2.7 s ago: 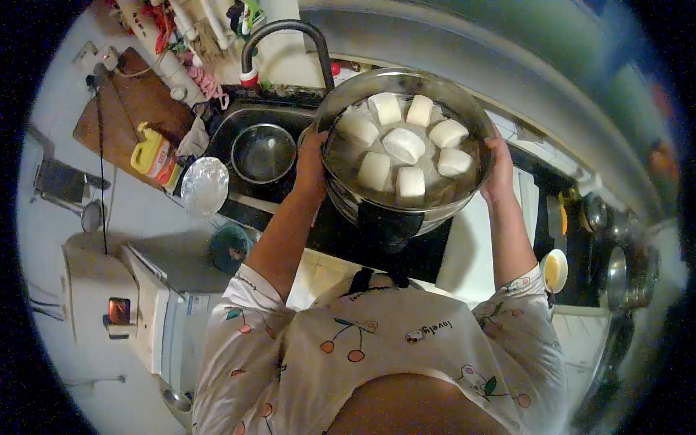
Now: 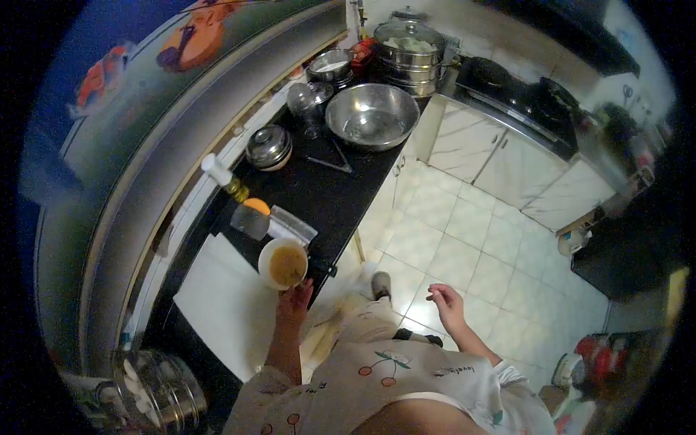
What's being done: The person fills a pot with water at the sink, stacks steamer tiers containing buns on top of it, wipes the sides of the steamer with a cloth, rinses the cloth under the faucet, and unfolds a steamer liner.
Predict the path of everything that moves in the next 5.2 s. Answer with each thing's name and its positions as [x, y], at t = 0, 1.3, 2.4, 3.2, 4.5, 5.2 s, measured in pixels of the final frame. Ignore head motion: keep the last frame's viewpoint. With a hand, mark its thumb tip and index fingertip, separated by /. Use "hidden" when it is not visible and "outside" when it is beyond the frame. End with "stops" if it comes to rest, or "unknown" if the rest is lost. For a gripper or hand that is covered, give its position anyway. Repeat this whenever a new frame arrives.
stacked steel steamer tiers with pleated buns: [409, 60] [409, 60] [409, 60] [409, 60] [408, 61] [415, 35]
white bowl of yellow liquid with spoon: [284, 264] [305, 173] [299, 187] stops
glass steamer lid with metal knob: [408, 30] [408, 30] [377, 96] [375, 107] [366, 116] [366, 116]
left hand: [299, 291]/[297, 281] [310, 192]/[311, 186] [369, 198]/[366, 201] [370, 160]/[368, 164] [373, 67]/[378, 72] [383, 46]/[386, 46]
right hand: [434, 291]/[431, 287] [446, 69]/[445, 69] [379, 83]/[374, 76] [396, 85]/[392, 79] [437, 65]/[432, 69] [432, 41]/[425, 45]

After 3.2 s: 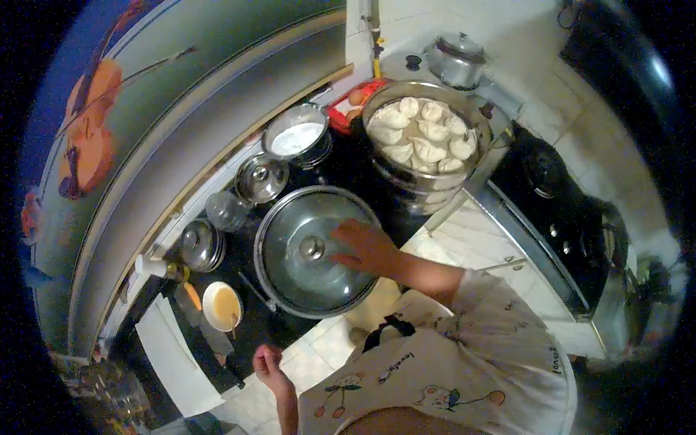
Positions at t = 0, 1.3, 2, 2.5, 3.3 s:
stacked steel steamer tiers with pleated buns: [422, 144] [420, 145] [433, 124] [255, 358] hidden
left hand: [267, 351]/[267, 348] [351, 156]/[364, 158] [349, 155]/[357, 152] [211, 416]/[219, 408] unknown
right hand: [339, 253]/[340, 234] [472, 146]/[464, 148] [471, 121]/[459, 122] [396, 206]/[371, 209] [94, 381]/[95, 385]

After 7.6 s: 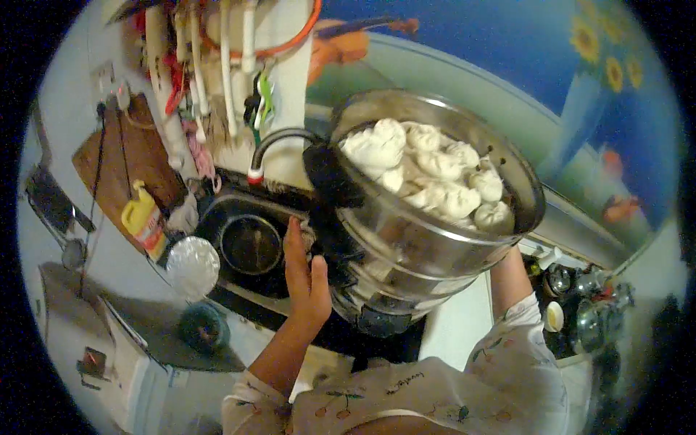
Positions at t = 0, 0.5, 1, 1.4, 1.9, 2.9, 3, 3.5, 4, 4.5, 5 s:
beige wiping cloth: [184, 211] [184, 211] [184, 211] [184, 211] [184, 211] [333, 315] [348, 313] [406, 253] [438, 238] [418, 298] [395, 297]
left hand: [325, 257]/[306, 226] [398, 336]/[375, 298] [398, 324]/[399, 314] [289, 320]/[276, 299] [214, 173]/[207, 163] [330, 373]/[350, 346] [357, 375]/[377, 354] [409, 214]/[370, 184] [396, 216]/[351, 181] [385, 196]/[344, 171] [378, 181]/[352, 149]

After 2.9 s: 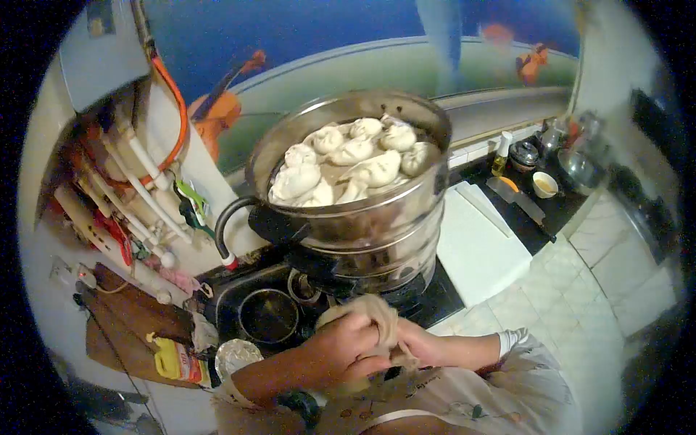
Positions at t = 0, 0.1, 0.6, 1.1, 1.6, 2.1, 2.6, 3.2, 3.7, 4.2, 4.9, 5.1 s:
beige wiping cloth: [368, 318] [376, 307] [382, 230] [399, 198] [422, 255] [406, 268] [379, 278] [411, 293] [422, 289] [429, 283] [427, 303] [428, 294]
left hand: [378, 357]/[376, 328] [395, 344]/[397, 319] [334, 210]/[296, 211] [326, 218]/[284, 217] [313, 210]/[275, 214] [303, 202]/[271, 194] [313, 202]/[287, 193] [336, 210]/[304, 197] [337, 209]/[305, 194] [334, 210]/[303, 194] [333, 209]/[302, 190] [336, 217]/[306, 187]
right hand: [391, 320]/[363, 311] [416, 300]/[396, 294] [398, 215]/[429, 175] [432, 164]/[418, 161] [437, 203]/[440, 179] [433, 255]/[432, 242] [408, 300]/[405, 296] [435, 276]/[428, 271] [420, 295]/[422, 287] [408, 308]/[402, 305] [422, 312]/[417, 309] [411, 317]/[403, 313]

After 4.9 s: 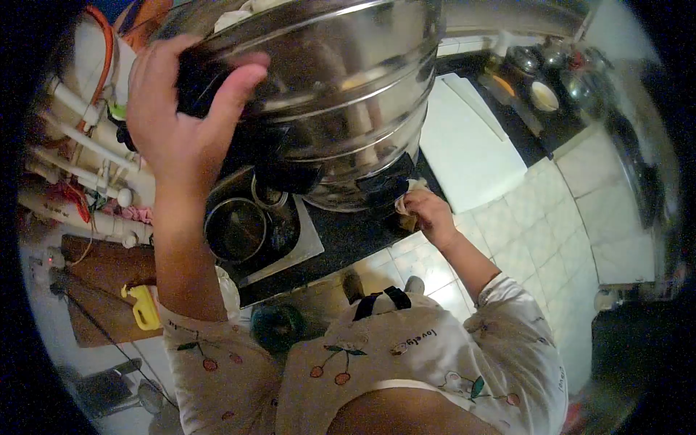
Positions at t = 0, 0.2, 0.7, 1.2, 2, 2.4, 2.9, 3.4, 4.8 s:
beige wiping cloth: [409, 204] [409, 197] [318, 288] [300, 191] [234, 194] [233, 168] [167, 163] [202, 230] [289, 156]
left hand: [256, 66]/[201, 45] [257, 75]/[203, 36] [323, 272]/[327, 258] [328, 202]/[310, 183] [282, 214]/[263, 193] [256, 166]/[255, 144] [143, 124]/[125, 112] [181, 199]/[142, 176] [249, 184]/[225, 162]
right hand: [406, 219]/[399, 215] [392, 225]/[382, 220] [336, 274]/[323, 263] [414, 235]/[423, 189] [453, 230]/[462, 189] [452, 238]/[464, 190] [430, 260]/[442, 209] [422, 270]/[435, 220] [329, 174]/[303, 148]

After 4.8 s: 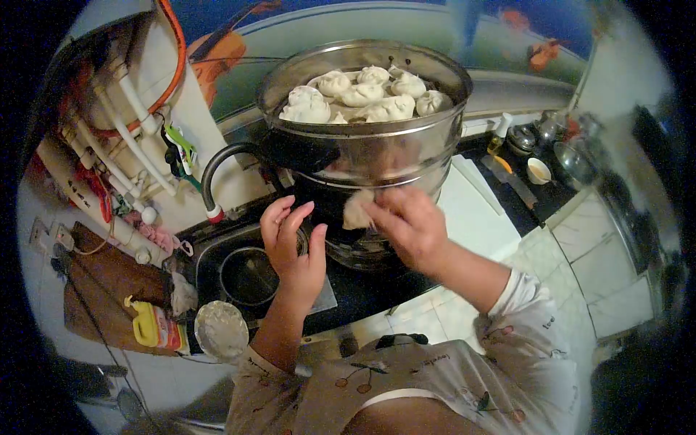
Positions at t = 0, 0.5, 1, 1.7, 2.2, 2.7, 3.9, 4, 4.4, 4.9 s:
steel steamer tier with plain white buns: [372, 223] [372, 223] [372, 223] [352, 220] [374, 240] [388, 243] stops
steel steamer base pot with black panel: [370, 254] [370, 254] [370, 254] [350, 246] [374, 268] [381, 274] stops
stacked steel steamer tiers with pleated buns: [367, 128] [367, 128] [367, 128] [369, 137] [396, 143] stops
beige wiping cloth: [361, 210] [430, 220] [420, 233] [431, 231] [462, 231] [508, 231] [438, 269] [402, 303] [295, 258] [309, 221]
left hand: [321, 226]/[308, 206] [288, 215]/[273, 195] [286, 159]/[307, 156] [307, 169]/[318, 163] [316, 214]/[310, 203] [322, 228]/[314, 220] [316, 243]/[312, 236] [321, 264]/[321, 256] [269, 257]/[281, 236] [328, 227]/[307, 208]
right hand: [384, 226]/[374, 206] [444, 215]/[444, 198] [428, 236]/[437, 217] [423, 230]/[431, 216] [461, 190]/[454, 183] [491, 225]/[511, 215] [446, 273]/[440, 263] [414, 299]/[412, 287] [467, 270]/[482, 244] [480, 201]/[471, 192]

